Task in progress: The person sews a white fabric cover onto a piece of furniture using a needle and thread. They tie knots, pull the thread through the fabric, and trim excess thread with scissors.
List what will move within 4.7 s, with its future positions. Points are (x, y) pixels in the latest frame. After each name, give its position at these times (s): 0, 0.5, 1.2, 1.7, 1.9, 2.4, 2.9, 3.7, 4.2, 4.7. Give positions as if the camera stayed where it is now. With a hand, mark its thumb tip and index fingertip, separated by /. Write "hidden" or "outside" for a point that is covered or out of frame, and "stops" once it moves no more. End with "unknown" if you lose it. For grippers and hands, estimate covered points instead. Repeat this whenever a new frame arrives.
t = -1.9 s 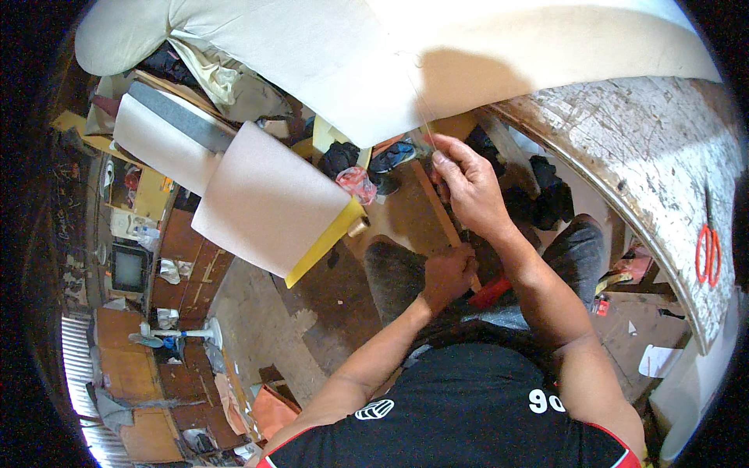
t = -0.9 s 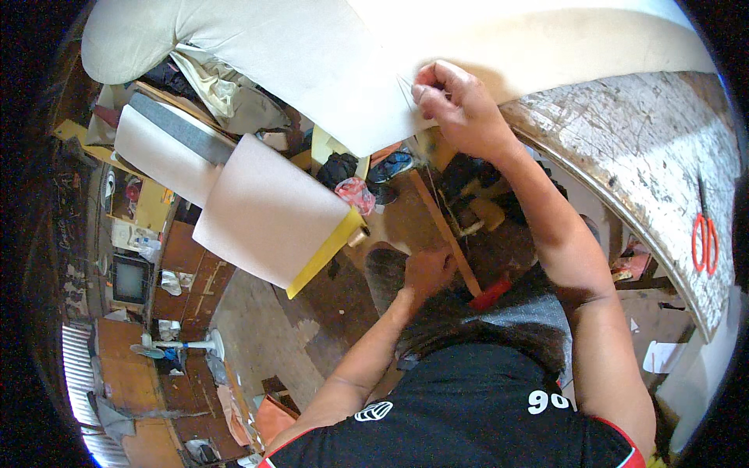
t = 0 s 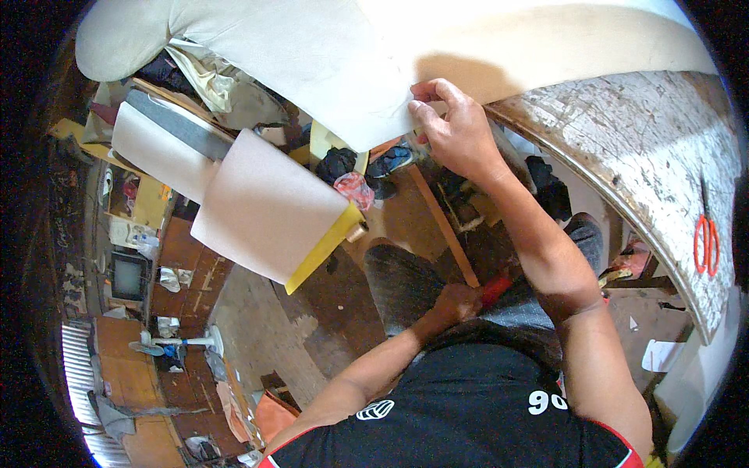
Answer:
curved needle with cream thread: (438, 181) (398, 72) (457, 150) (467, 165) (465, 145) (445, 129) (415, 92) (394, 68) stops
left hand: (479, 303)/(476, 298) (481, 295)/(476, 293) (366, 104)/(380, 81) (367, 88)/(393, 67) (373, 86)/(390, 69) (380, 74)/(383, 66) (379, 77)/(383, 68) (382, 76)/(382, 68) (374, 78)/(383, 69) (380, 76)/(383, 69)
right hand: (417, 101)/(422, 91) (401, 82)/(412, 84) (510, 236)/(505, 231) (547, 257)/(547, 251) (541, 231)/(535, 223) (483, 115)/(472, 104) (429, 90)/(417, 79) (404, 71)/(406, 69) stops

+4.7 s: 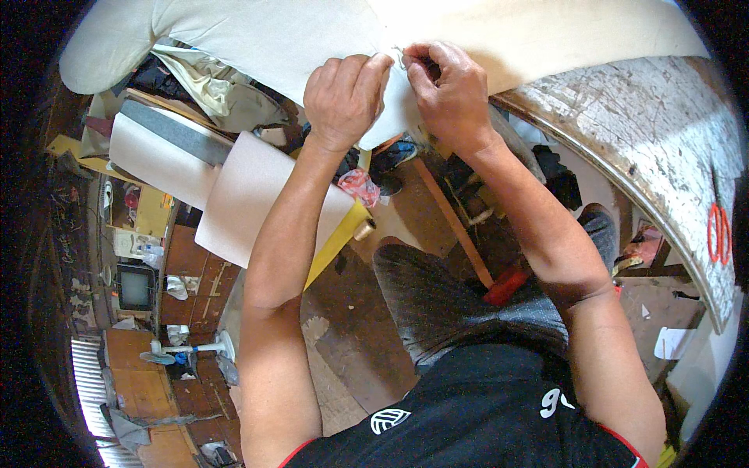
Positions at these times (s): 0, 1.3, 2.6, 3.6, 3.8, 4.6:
curved needle with cream thread: (399, 58) (405, 59) (404, 54) (461, 183) (465, 182) (419, 137)
left hand: (383, 68)/(386, 60) (379, 76)/(393, 57) (382, 76)/(394, 56) (435, 125)/(452, 106) (444, 131)/(455, 111) (416, 154)/(387, 121)
right hand: (411, 63)/(412, 57) (415, 56)/(407, 49) (426, 58)/(410, 50) (501, 289)/(490, 280) (495, 299)/(490, 291) outside

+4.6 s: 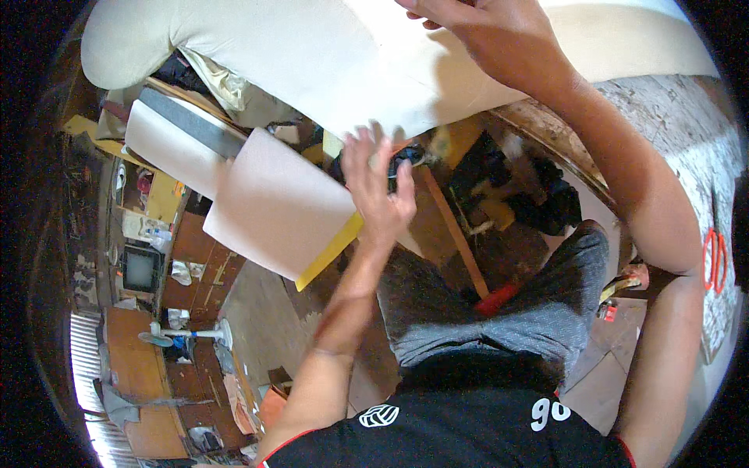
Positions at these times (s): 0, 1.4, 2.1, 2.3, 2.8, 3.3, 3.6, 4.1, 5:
curved needle with cream thread: (396, 152) (415, 83) (415, 83) (412, 84) (415, 85) (419, 86) (417, 83) (415, 84) (393, 67)
left hand: (407, 164)/(380, 133) (384, 81)/(297, 71) unknown
right hand: outside (414, 59)/(403, 55) (413, 65)/(402, 61) (414, 63)/(414, 63) (399, 54)/(401, 56) (393, 57)/(385, 44) (399, 60)/(403, 58) (411, 60)/(398, 41) (379, 42)/(393, 54)

